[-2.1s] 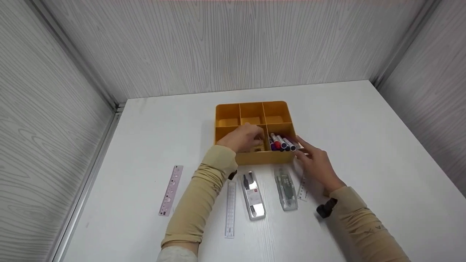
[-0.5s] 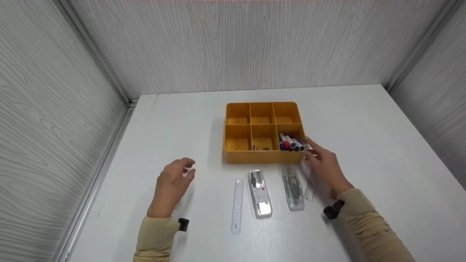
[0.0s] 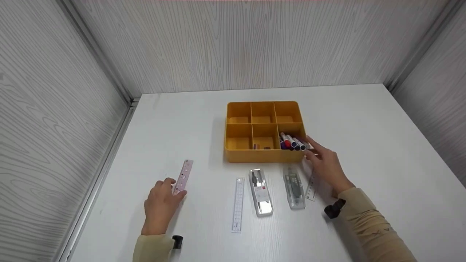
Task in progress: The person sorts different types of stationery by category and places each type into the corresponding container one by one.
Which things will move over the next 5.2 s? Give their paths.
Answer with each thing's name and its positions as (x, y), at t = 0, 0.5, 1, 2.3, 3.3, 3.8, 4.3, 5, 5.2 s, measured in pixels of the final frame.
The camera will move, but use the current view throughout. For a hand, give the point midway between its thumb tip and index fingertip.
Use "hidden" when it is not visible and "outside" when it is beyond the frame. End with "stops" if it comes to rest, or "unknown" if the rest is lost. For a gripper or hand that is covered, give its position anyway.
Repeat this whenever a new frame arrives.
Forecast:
pink ruler: (181, 183) (182, 183) (184, 180) (229, 143) (231, 144) stops
left hand: (177, 184) (175, 189) (176, 188) (223, 145) (230, 141) (225, 139) (215, 168) (232, 203) (231, 204)

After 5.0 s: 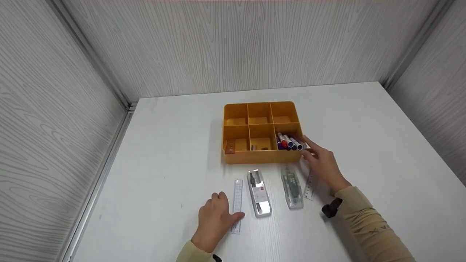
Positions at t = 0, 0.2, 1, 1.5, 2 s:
clear plastic ruler: (237, 206) (236, 204) (228, 200) (228, 195) (229, 171)
left hand: (231, 204) (230, 205) (222, 204) (224, 199) (226, 171)

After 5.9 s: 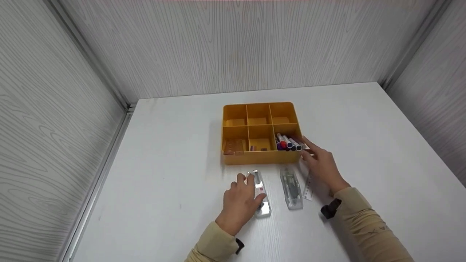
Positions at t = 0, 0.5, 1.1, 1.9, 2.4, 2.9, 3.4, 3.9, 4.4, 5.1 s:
clear compass case with white and red label: (258, 194) (257, 193) (253, 190) (256, 171) (240, 139) (231, 125) (232, 120) (235, 120) stops
left hand: (255, 183) (257, 187) (249, 185) (252, 171) (236, 139) (229, 127) (232, 119) (232, 117) (231, 120) (232, 121)

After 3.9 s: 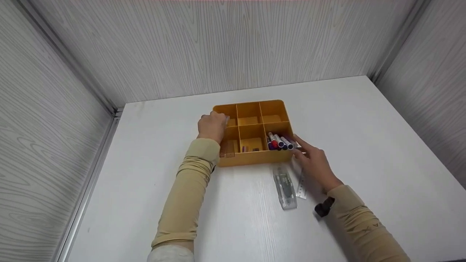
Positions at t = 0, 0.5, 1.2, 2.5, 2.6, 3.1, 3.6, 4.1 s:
left hand: (222, 118) (221, 121) (222, 122) (214, 154) stops
right hand: (289, 138) (289, 138) (290, 139) (289, 138) (289, 138) (290, 139) (316, 143) (316, 180)

